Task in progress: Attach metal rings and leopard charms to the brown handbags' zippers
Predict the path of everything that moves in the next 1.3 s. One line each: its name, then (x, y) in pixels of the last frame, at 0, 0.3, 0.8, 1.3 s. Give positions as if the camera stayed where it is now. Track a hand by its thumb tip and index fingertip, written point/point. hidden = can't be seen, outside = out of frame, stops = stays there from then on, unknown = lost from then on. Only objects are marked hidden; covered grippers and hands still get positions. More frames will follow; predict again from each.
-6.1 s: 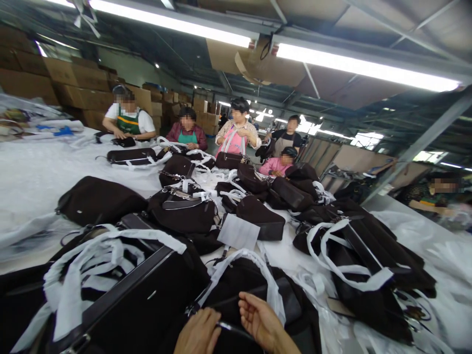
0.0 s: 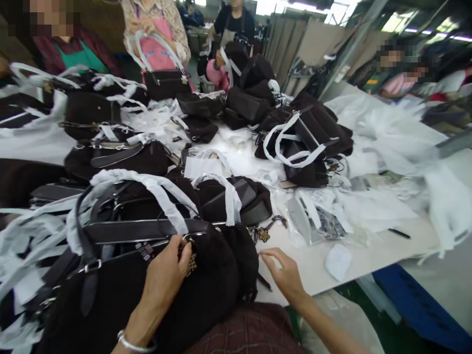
dark brown handbag with wrapped handles: (136, 285) (143, 282) (142, 276) (148, 255)
left hand: (186, 245)/(184, 251) (189, 241)/(186, 245) (188, 242)/(186, 245) (257, 251)/(266, 247)
right hand: (265, 256)/(261, 255) (279, 230)/(276, 232) (289, 226)/(292, 225) (292, 251)/(291, 255)

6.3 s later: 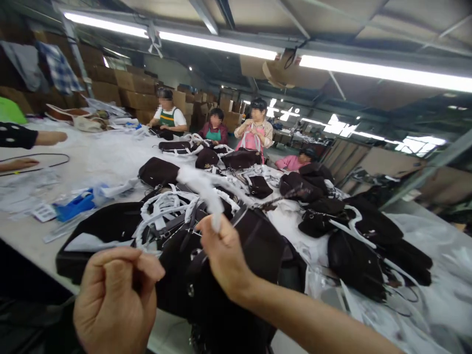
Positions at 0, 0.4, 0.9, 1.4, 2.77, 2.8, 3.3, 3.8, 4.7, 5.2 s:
dark brown handbag with wrapped handles: (236, 270) (227, 278) (232, 265) (222, 272) (230, 309) stops
leopard charm with ring and beaded cord: hidden (241, 220) (241, 220) (240, 222) (281, 275) (281, 274) (277, 273) (273, 270) (280, 268) (276, 271)
left hand: (142, 250)/(144, 251) (196, 247)/(200, 253) (243, 248)/(246, 263) (239, 228)/(233, 216) (268, 263)/(269, 264) (268, 263)/(269, 264) (269, 265)/(272, 264) (265, 263)/(270, 264) (272, 254)/(273, 258) (276, 263)/(270, 261)
right hand: (208, 221)/(204, 230) (196, 258)/(192, 244) (249, 231)/(245, 233) (264, 215)/(264, 220) (293, 271)/(290, 276) (293, 271)/(289, 276) (281, 268)/(284, 275) (276, 266)/(278, 273) (283, 255)/(280, 252) (282, 259)/(278, 256)

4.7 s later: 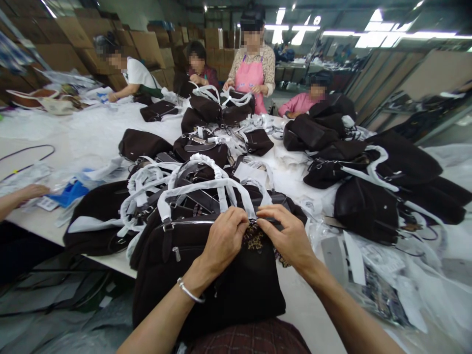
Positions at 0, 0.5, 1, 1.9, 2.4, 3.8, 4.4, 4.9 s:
leopard charm with ring and beaded cord: (252, 238) (250, 239) (245, 238) (238, 240) (237, 240) (237, 246) (244, 231) (243, 229)
left hand: (247, 222)/(248, 227) (255, 229)/(249, 227) (243, 227)/(248, 227) (239, 228)/(245, 229) (240, 228)/(245, 229) (244, 223)/(243, 228) (240, 211)/(243, 217) (240, 205)/(240, 214)
right hand: (259, 221)/(256, 219) (259, 227)/(255, 223) (258, 228)/(259, 234) (249, 226)/(250, 232) (254, 228)/(256, 235) (250, 227)/(252, 235) (278, 201)/(278, 200) (260, 212)/(261, 212)

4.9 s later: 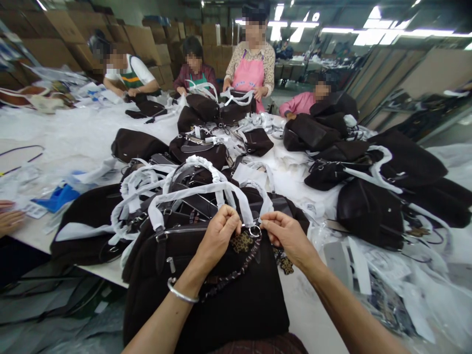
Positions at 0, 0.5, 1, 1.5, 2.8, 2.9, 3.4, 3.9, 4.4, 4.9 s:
leopard charm with ring and beaded cord: (244, 244) (249, 244) (245, 250) (246, 254) (241, 251) (242, 252) (240, 258) (243, 250) (240, 253) (239, 252)
left hand: (240, 214)/(240, 225) (244, 222)/(250, 216) (249, 223)/(257, 225) (261, 228)/(263, 230) (242, 226)/(244, 232) (242, 228)/(245, 233) (249, 224)/(249, 225) (246, 228)/(247, 223) (245, 230)/(240, 229) (231, 226)/(233, 228)
right hand: (261, 221)/(263, 220) (262, 224)/(263, 218) (256, 225)/(259, 216) (264, 224)/(271, 219) (253, 228)/(249, 230) (253, 228)/(250, 229) (255, 227)/(248, 227) (257, 225)/(248, 225) (252, 227)/(244, 229) (254, 230)/(248, 231)

